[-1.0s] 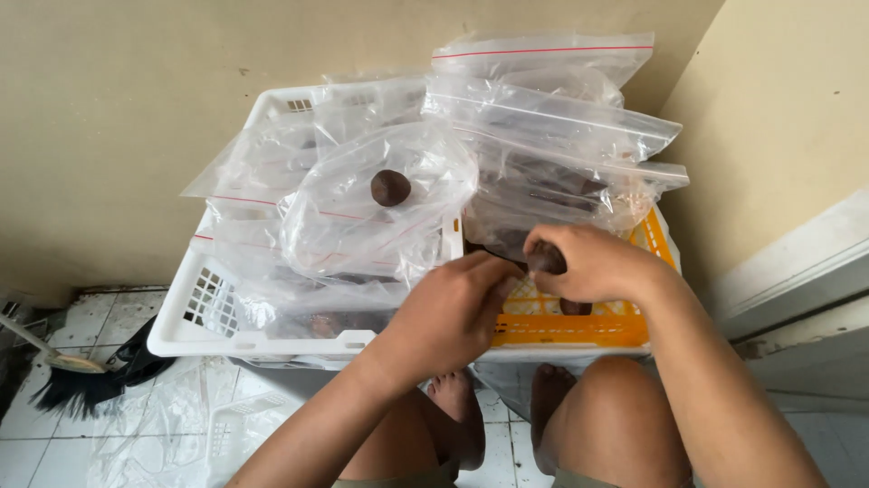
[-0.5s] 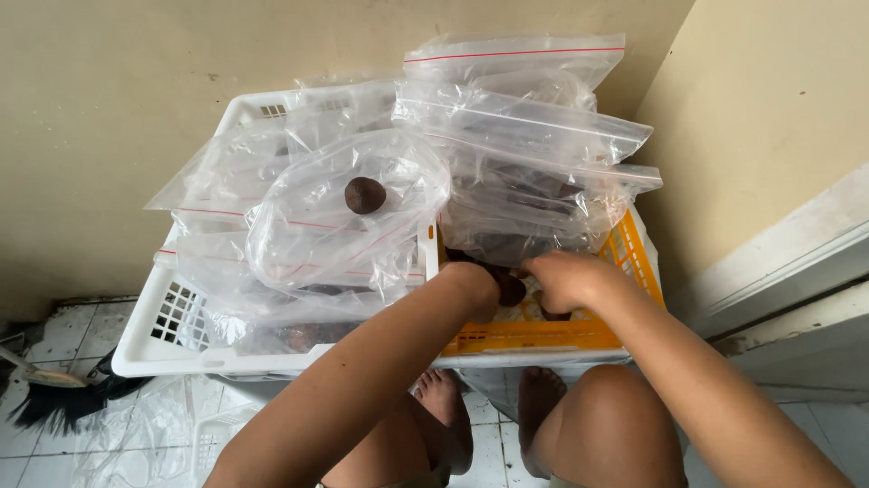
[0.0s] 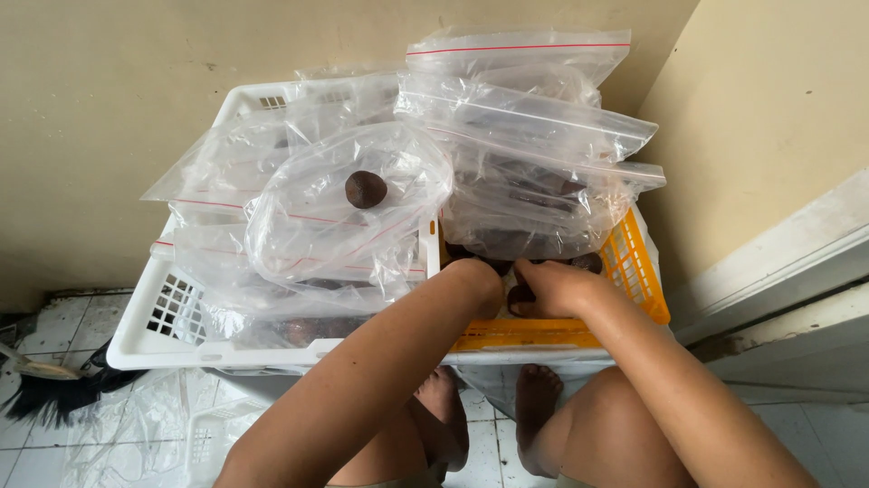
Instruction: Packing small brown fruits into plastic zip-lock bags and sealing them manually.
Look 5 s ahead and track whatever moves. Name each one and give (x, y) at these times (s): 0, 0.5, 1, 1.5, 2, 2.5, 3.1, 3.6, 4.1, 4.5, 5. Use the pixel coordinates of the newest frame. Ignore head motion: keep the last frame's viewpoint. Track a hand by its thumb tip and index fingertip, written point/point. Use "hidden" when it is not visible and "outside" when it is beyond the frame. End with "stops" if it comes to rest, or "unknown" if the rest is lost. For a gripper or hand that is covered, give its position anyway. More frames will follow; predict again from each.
small brown fruit: hidden hidden (533, 276) (545, 261) (552, 258) (555, 243) (543, 250) (532, 257) (529, 230) (361, 200) (324, 206)
left hand: (489, 300)/(487, 294) (484, 302)/(477, 290) (513, 310)/(497, 291) (498, 318)/(498, 283) (551, 296)/(549, 272) (534, 287)/(517, 266) (515, 299)/(496, 286) (530, 265)/(514, 251) (462, 241)/(454, 228) (302, 240)/(281, 212) (338, 235)/(323, 213)
right hand: (515, 307)/(521, 282) (519, 313)/(531, 293) (521, 265)/(531, 272) (540, 250)/(542, 266) (559, 229)/(560, 256) (535, 241)/(548, 235) (532, 296)/(545, 292) (542, 284)/(522, 232) (506, 262)/(511, 204) (341, 224)/(345, 181) (447, 211)/(435, 191)

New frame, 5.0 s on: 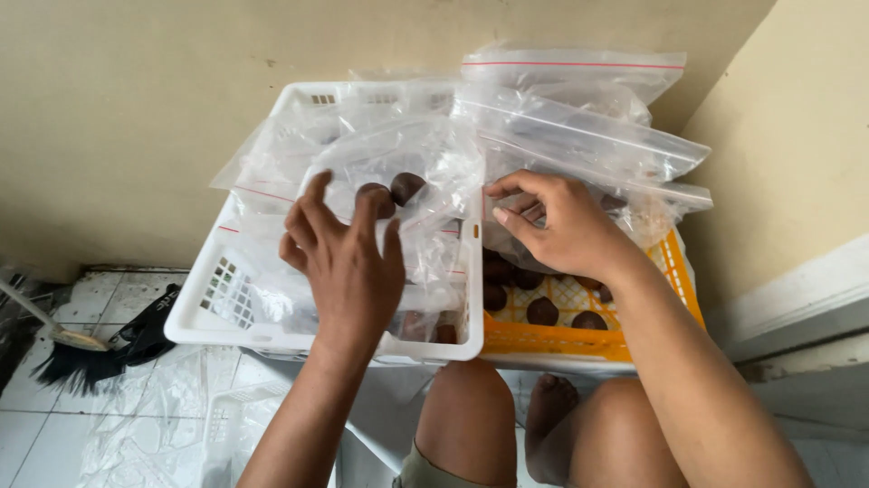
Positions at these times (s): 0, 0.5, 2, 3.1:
clear zip-lock bag: (394, 190) (394, 190) (394, 190) (370, 168)
small brown fruit: (375, 201) (375, 201) (375, 201) (337, 203)
small brown fruit: hidden hidden (474, 239) (368, 202)
left hand: (391, 230)/(381, 207) (524, 307)/(517, 319) (427, 255)/(414, 214) (278, 181)/(263, 153)
right hand: (499, 214)/(487, 193) (530, 322)/(536, 311) (479, 273)/(485, 211) (472, 137)/(486, 128)

